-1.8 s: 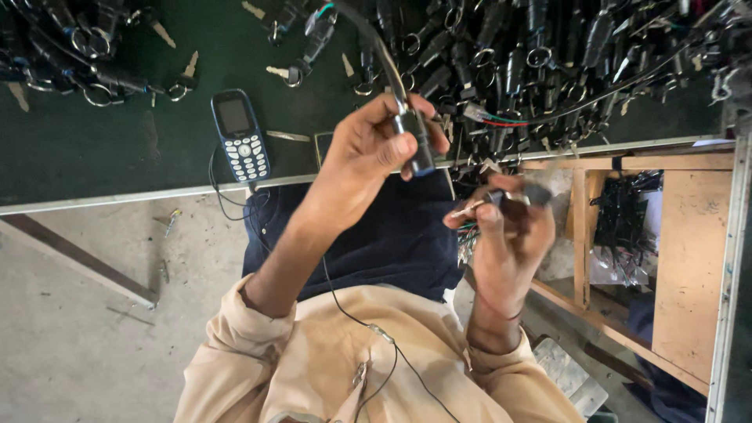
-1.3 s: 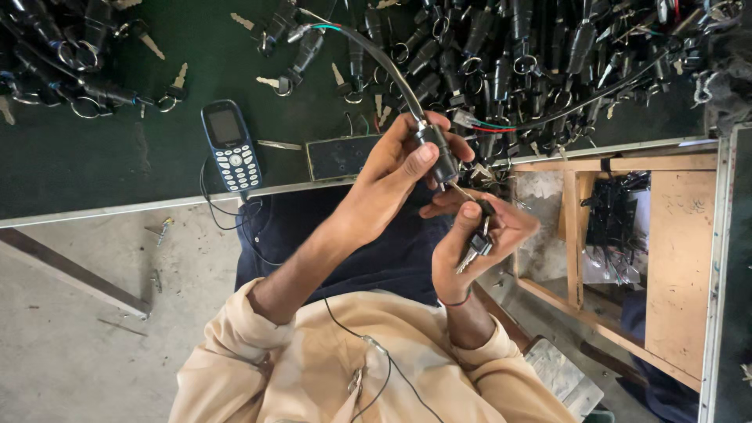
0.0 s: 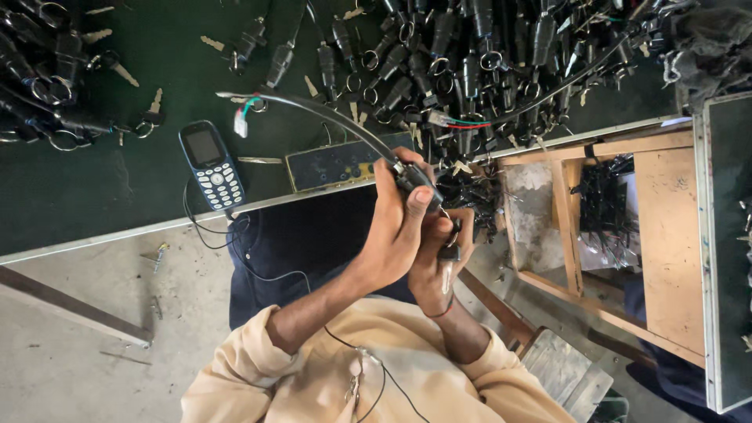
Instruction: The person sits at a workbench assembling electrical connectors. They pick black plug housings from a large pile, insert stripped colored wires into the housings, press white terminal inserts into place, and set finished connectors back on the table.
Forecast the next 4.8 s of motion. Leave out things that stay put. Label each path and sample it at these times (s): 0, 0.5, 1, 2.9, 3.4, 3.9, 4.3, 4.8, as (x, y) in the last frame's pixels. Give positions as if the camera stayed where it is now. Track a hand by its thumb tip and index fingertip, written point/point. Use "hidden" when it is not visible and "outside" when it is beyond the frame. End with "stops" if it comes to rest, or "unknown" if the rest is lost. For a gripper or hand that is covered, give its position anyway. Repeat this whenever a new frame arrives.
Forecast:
left hand: (427, 187)/(418, 161) (439, 196)/(429, 168) (419, 195)/(418, 171) unknown
right hand: (440, 220)/(435, 223) (429, 221)/(430, 208) (424, 220)/(419, 226) (413, 208)/(398, 208) (392, 163)/(377, 163) outside outside (430, 141)/(412, 148)

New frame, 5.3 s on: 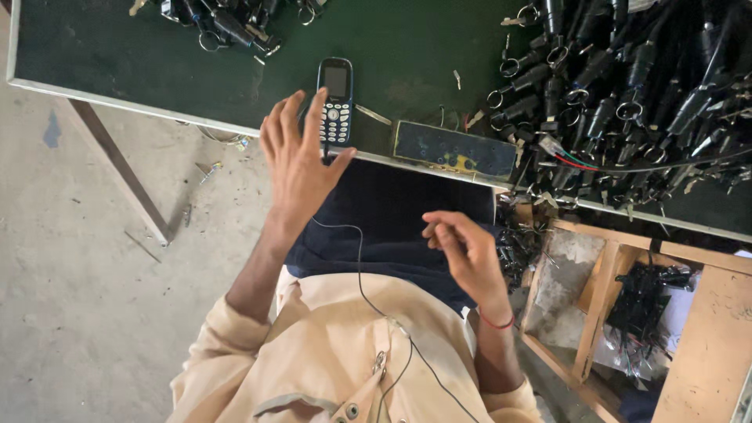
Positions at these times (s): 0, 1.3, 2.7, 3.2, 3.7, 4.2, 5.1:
left hand: (348, 151)/(320, 92) (356, 158)/(307, 106) (361, 159)/(310, 110) (414, 234)/(421, 210) (421, 250)/(432, 231) (443, 217)/(450, 171) (437, 202)/(446, 182)
right hand: (437, 227)/(428, 218) (408, 100)/(415, 91) (377, 119)/(384, 102) (737, 108)/(740, 105) unknown

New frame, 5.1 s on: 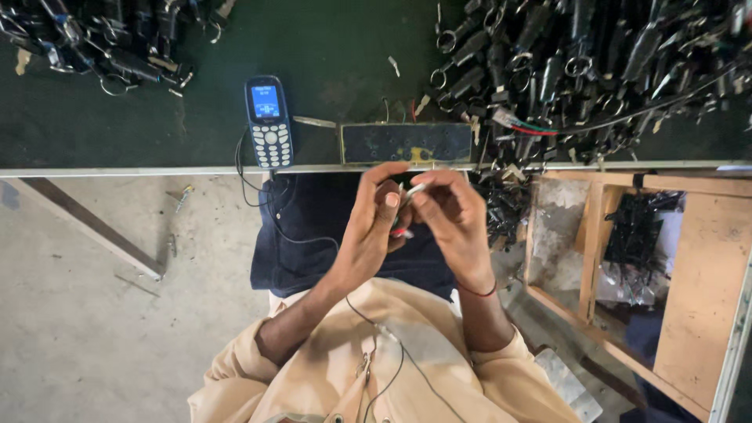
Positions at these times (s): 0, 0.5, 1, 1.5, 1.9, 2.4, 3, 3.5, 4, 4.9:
black ignition switch with cable: (402, 211) (414, 208) (413, 211) (400, 215) (402, 214) (403, 206) (393, 220) (397, 218) (403, 214) (409, 229)
left hand: (398, 196)/(404, 172) (415, 214)/(411, 198) (407, 211)/(399, 214) (393, 207)/(399, 213) (402, 217)/(402, 210) (408, 213)/(410, 210) (405, 220)/(403, 224) (407, 218)/(408, 225) (411, 217)/(411, 223) (412, 225)/(402, 231)
right hand: (418, 194)/(420, 181) (433, 196)/(437, 185) (434, 201)/(428, 193) (408, 212)/(409, 194) (415, 207)/(415, 198) (430, 196)/(416, 198) (409, 213)/(408, 212) (415, 206)/(414, 211) (406, 210)/(412, 199) (421, 218)/(420, 224)

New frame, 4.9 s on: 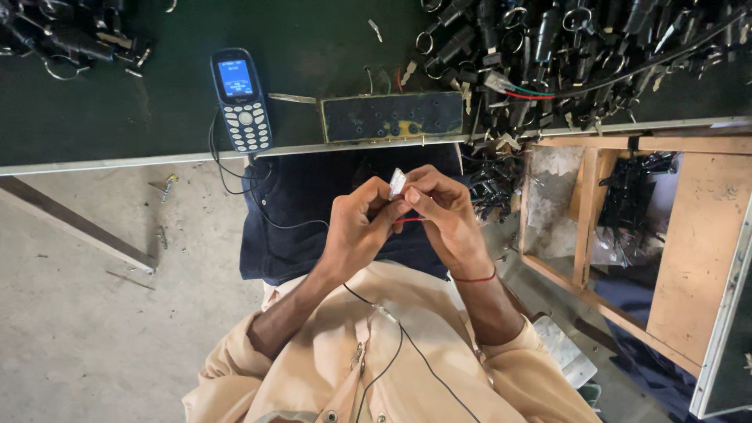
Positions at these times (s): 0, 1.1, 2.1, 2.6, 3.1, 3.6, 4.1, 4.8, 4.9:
black ignition switch with cable: (399, 206) (392, 197) (386, 193) (408, 204) (415, 211) (404, 196) (402, 184) (403, 170) (398, 171)
left hand: (403, 201)/(393, 208) (398, 193)/(396, 198) (388, 185)/(393, 184) (414, 213)/(423, 206) (409, 207)/(419, 206) (400, 178)/(403, 184) (398, 163)/(399, 174) (399, 155)/(399, 161) (391, 155)/(389, 161)
right hand: (411, 194)/(410, 200) (404, 187)/(400, 182) (458, 164)/(423, 152) (397, 194)/(396, 184) (459, 201)/(447, 197) (437, 180)/(429, 180) (420, 172)/(415, 188) (416, 146)/(409, 165) (415, 149)/(406, 161)

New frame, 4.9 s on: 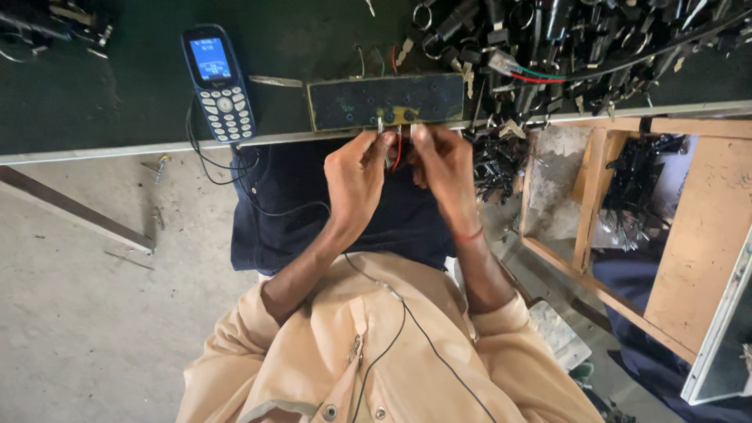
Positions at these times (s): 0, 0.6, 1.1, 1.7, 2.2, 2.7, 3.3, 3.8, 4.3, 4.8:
black ignition switch with cable: (397, 155) (397, 165) (391, 166) (392, 167) (397, 167) (443, 212) (440, 200) (459, 200) (455, 195) (459, 212)
black-headed keys on a ring: hidden hidden hidden hidden hidden hidden (474, 211) (487, 209) (480, 203) (496, 213)
left hand: (389, 139)/(388, 144) (382, 147)/(384, 162) (373, 145)/(370, 163) (373, 138)/(375, 159) (374, 133)/(383, 152) (387, 178)/(389, 172) (440, 223)/(448, 201) (469, 222)/(468, 197) (469, 222)/(462, 197) (371, 145)/(372, 145)
right hand: (416, 132)/(405, 145) (403, 142)/(399, 146) (402, 140)/(398, 147) (404, 140)/(393, 144) (350, 138)/(355, 152) (439, 221)/(441, 209) (472, 214)/(468, 217) (497, 211)/(501, 204) (485, 208)/(491, 207) (497, 213)/(498, 214)

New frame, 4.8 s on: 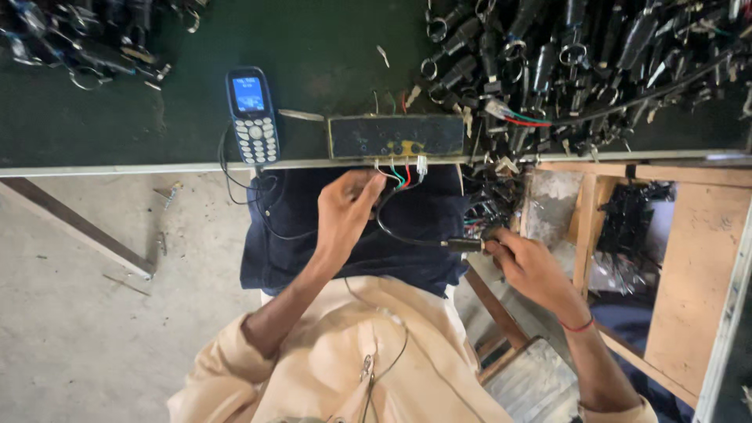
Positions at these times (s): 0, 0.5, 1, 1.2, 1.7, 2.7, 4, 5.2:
black ignition switch with cable: (458, 244) (460, 247) (462, 247) (462, 243) (463, 241) (478, 247) (443, 237) (303, 26)
black-headed keys on a ring: (492, 247) (493, 250) (494, 251) (491, 248) (490, 245) (515, 249) (526, 228) hidden
left hand: (378, 180)/(379, 179) (374, 167)/(382, 170) (374, 171)/(383, 171) (373, 168)/(381, 168) (375, 163)/(384, 164) (486, 268)/(477, 250) (459, 253)/(459, 232) (321, 60)/(301, 11)
right hand: (493, 247)/(494, 249) (495, 249)/(492, 248) (498, 252)/(492, 249) (494, 247)/(490, 242) (493, 243)/(491, 239) (517, 256)/(517, 249) (531, 228)/(523, 201) (733, 217)/(724, 202)

